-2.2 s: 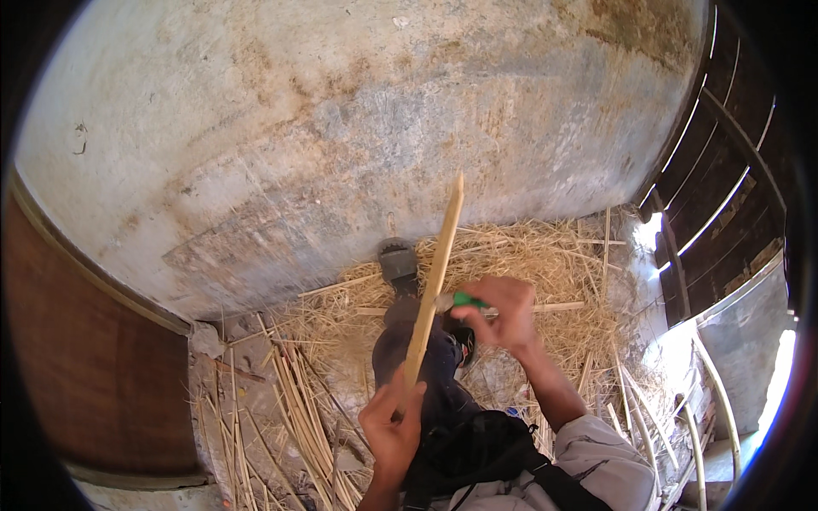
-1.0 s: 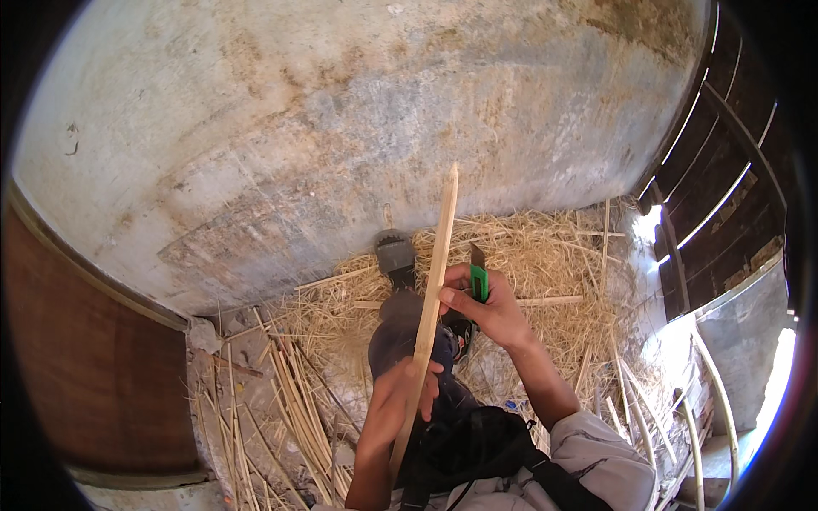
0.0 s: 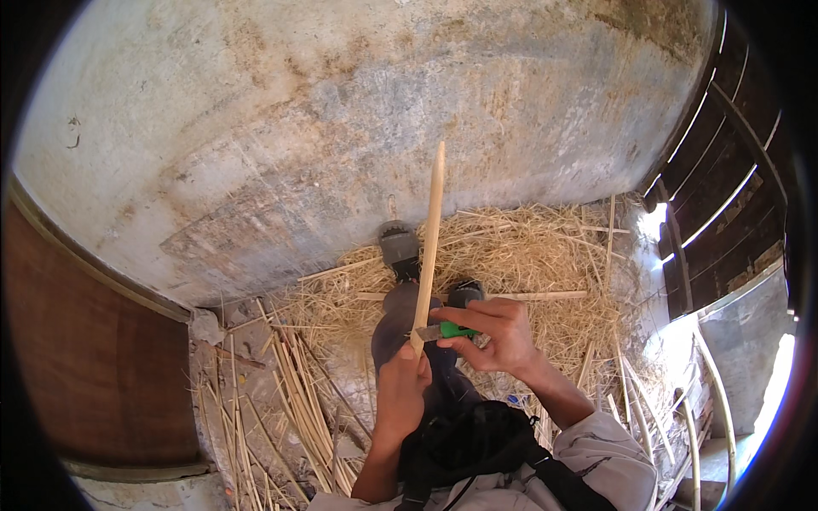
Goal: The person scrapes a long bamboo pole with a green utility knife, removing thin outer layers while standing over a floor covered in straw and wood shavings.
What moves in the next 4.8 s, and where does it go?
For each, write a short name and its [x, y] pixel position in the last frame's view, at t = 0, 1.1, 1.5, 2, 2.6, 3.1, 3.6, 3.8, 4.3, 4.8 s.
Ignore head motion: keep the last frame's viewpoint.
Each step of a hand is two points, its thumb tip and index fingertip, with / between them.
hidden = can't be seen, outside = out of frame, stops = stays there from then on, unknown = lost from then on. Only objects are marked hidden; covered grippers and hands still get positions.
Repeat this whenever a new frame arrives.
pointed bamboo strip: [424, 291] [425, 299] [433, 308] [415, 328] [424, 299] [438, 305] [440, 329] [422, 313] [435, 304] [443, 330]
green utility knife: [456, 331] [453, 340] [481, 279] [533, 208] [454, 337] [479, 296] [541, 204] [494, 283] [465, 315] [538, 211]
left hand: [403, 342]/[422, 369] [410, 353]/[422, 372] [417, 372]/[424, 386] [403, 379]/[411, 397] [414, 355]/[423, 365] [421, 362]/[428, 377] [420, 387]/[425, 402] [406, 366]/[418, 387] [409, 362]/[422, 394] [419, 388]/[423, 416]
right hand: [443, 344]/[438, 314] [441, 356]/[443, 329] [465, 282]/[471, 265] [526, 209]/[522, 205] [442, 353]/[445, 328] [460, 307]/[470, 288] [528, 204]/[523, 205] [476, 287]/[477, 270] [449, 322]/[458, 301] [538, 208]/[520, 214]

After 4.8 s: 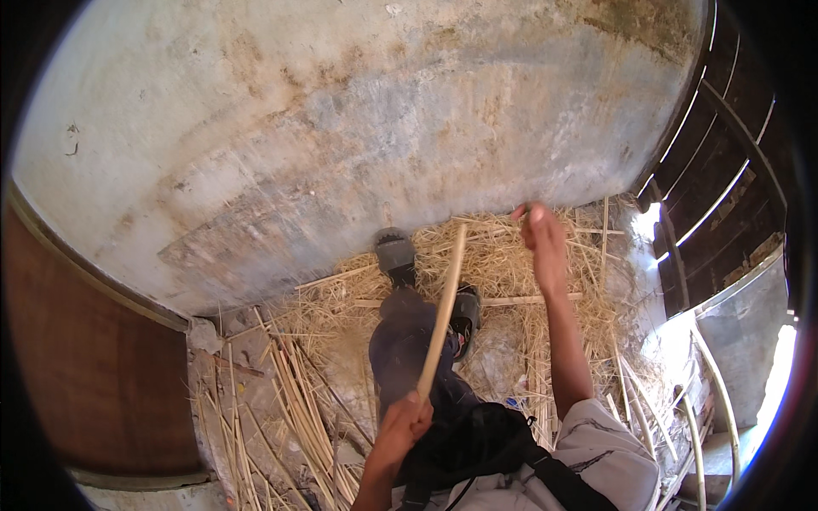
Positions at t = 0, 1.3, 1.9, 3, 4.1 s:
pointed bamboo strip: [440, 333] [434, 303] [420, 303] [423, 306] [422, 315]
green utility knife: [530, 215] [456, 348] [447, 343] [452, 343] [470, 322]
left hand: [417, 391]/[422, 419] [422, 361]/[432, 380] [416, 366]/[426, 386] [420, 369]/[427, 382] [395, 361]/[419, 398]
right hand: [530, 212]/[513, 218] [442, 363]/[450, 341] [441, 336]/[451, 315] [437, 358]/[445, 336] [451, 333]/[452, 313]

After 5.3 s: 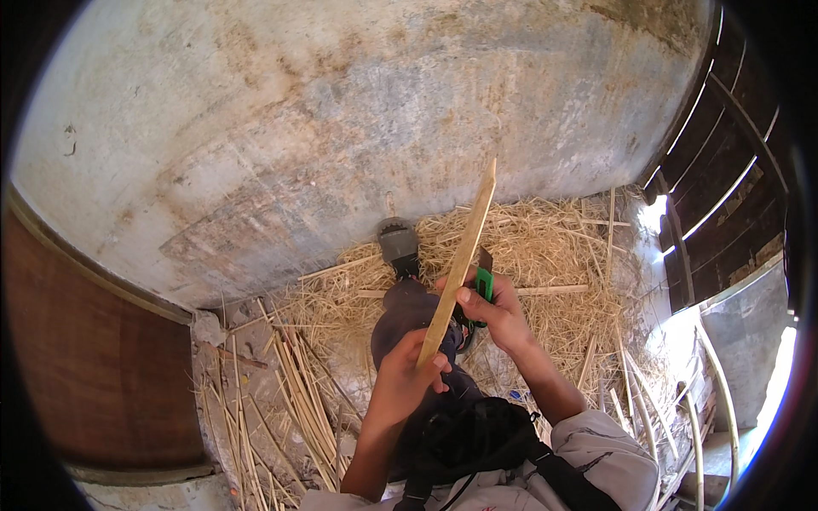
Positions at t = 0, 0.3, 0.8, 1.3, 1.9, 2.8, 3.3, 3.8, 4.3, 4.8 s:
pointed bamboo strip: [449, 298] [452, 298] [477, 290] [450, 283] [450, 281] [453, 282] [458, 283] [467, 310] [466, 293] [449, 284]
green utility knife: [484, 284] [486, 281] [503, 276] [492, 290] [473, 309] [503, 295] [484, 314] [553, 229] [507, 282] [487, 304]
left hand: [445, 354]/[444, 336] [435, 361]/[438, 344] [437, 367]/[439, 349] [426, 356]/[419, 341] [425, 357]/[415, 350] [425, 361]/[417, 346] [428, 368]/[423, 343] [433, 391]/[427, 371] [439, 377]/[431, 354] [438, 342]/[437, 326]
right hand: [457, 290]/[441, 283] [463, 289]/[445, 281] [493, 271]/[462, 270] [492, 299]/[475, 282] [455, 319]/[464, 299] [482, 302]/[488, 282] [465, 326]/[471, 299] [540, 231]/[537, 224] [476, 284]/[470, 297] [468, 321]/[471, 304]

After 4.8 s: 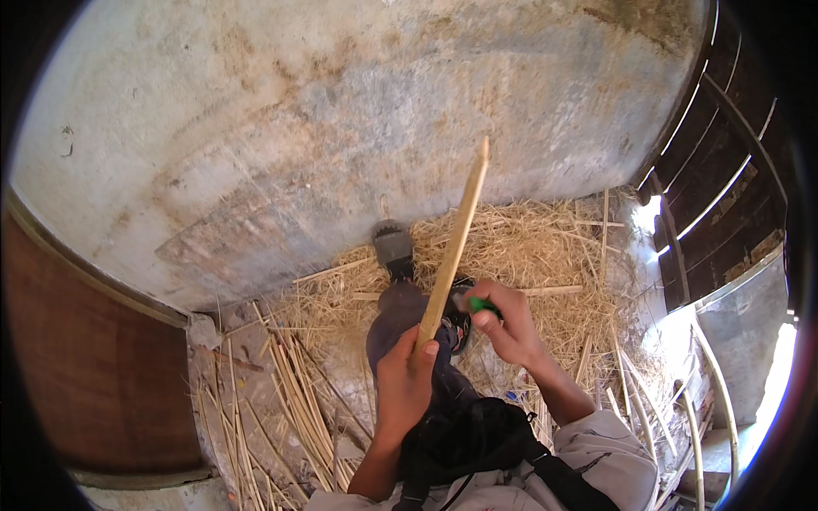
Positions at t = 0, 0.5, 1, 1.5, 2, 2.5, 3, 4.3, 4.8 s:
pointed bamboo strip: [442, 285] [439, 285] [431, 289] [431, 306] [462, 346] [437, 298] [437, 290] [429, 304] [443, 325]
green utility knife: [481, 304] [460, 326] [454, 328] [477, 287] [559, 195] [487, 295] [456, 334] [459, 312] [503, 229]
left hand: [432, 342]/[431, 326] [428, 340]/[428, 329] [422, 347]/[420, 333] [421, 364]/[424, 351] [439, 400]/[435, 389] [425, 362]/[416, 345] [429, 355]/[422, 334] [420, 365]/[421, 349] [429, 390]/[432, 374]
right hand: [461, 320]/[465, 303] [444, 342]/[453, 318] [442, 337]/[452, 315] [460, 296]/[471, 277] [547, 189]/[542, 194] [471, 305]/[475, 289] [443, 350]/[449, 327] [436, 334]/[449, 309] [490, 227]/[493, 222]

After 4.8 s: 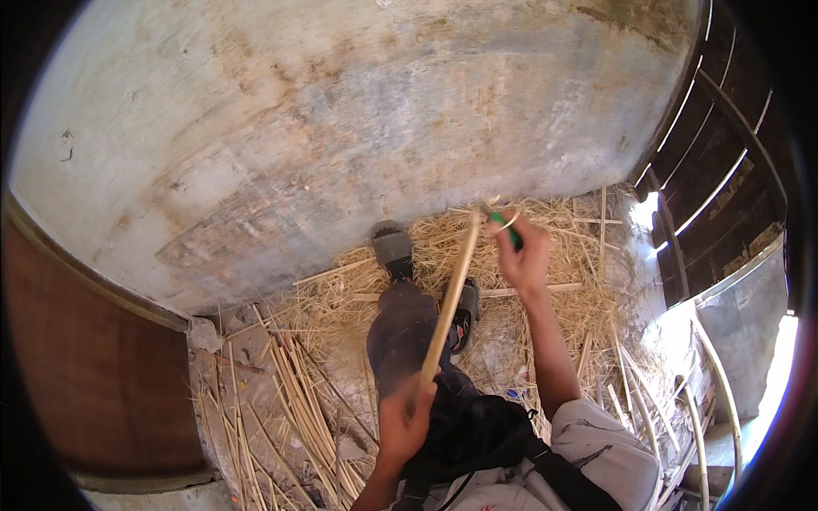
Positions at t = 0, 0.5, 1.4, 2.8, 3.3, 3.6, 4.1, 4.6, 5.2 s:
pointed bamboo strip: [445, 322] [429, 308] [426, 291] [429, 315] [399, 313] [446, 303] [447, 301] [448, 304] [453, 299]
green utility knife: [504, 226] [512, 237] [451, 332] [476, 243] [520, 222] [498, 261] [495, 268] [499, 264] [508, 261]
left hand: [432, 386]/[434, 371] [414, 367]/[438, 364] [419, 351]/[429, 360] [419, 380]/[423, 363] [394, 365]/[419, 361] [419, 358]/[450, 365] [434, 339]/[442, 327] [425, 335]/[438, 321] [428, 348]/[427, 340]
right hand: [491, 224]/[494, 220] [504, 240]/[506, 240] [439, 348]/[447, 325] [464, 244]/[472, 233] [508, 218]/[505, 216] [474, 260]/[457, 255] [462, 270]/[448, 270] [469, 266]/[455, 263] [475, 260]/[461, 261]

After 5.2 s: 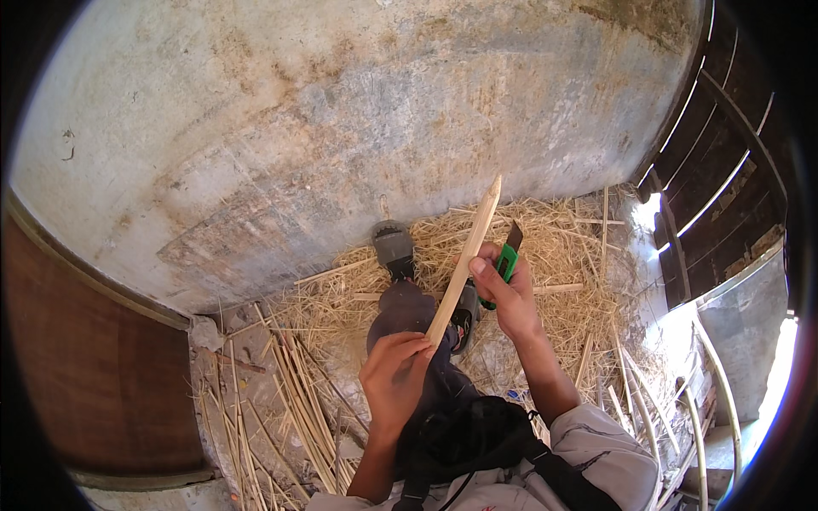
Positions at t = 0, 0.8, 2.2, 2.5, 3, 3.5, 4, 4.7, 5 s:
pointed bamboo strip: [450, 300] [446, 305] [428, 293] [424, 297] [430, 312] [411, 335] [422, 298] stops
green utility knife: [505, 262] [501, 265] [463, 310] [459, 312] [474, 272] [534, 200] [450, 323] stops
left hand: [426, 350]/[424, 342] [403, 335]/[415, 324] [418, 349]/[428, 352] [415, 355]/[425, 359] [417, 374]/[426, 376] [407, 395]/[415, 390] [415, 354]/[416, 342] stops
right hand: [472, 262]/[458, 262] [470, 264]/[458, 267] [454, 320]/[457, 298] [450, 322]/[453, 300] [458, 284]/[465, 263] [522, 198]/[523, 197] [438, 338]/[443, 315] stops

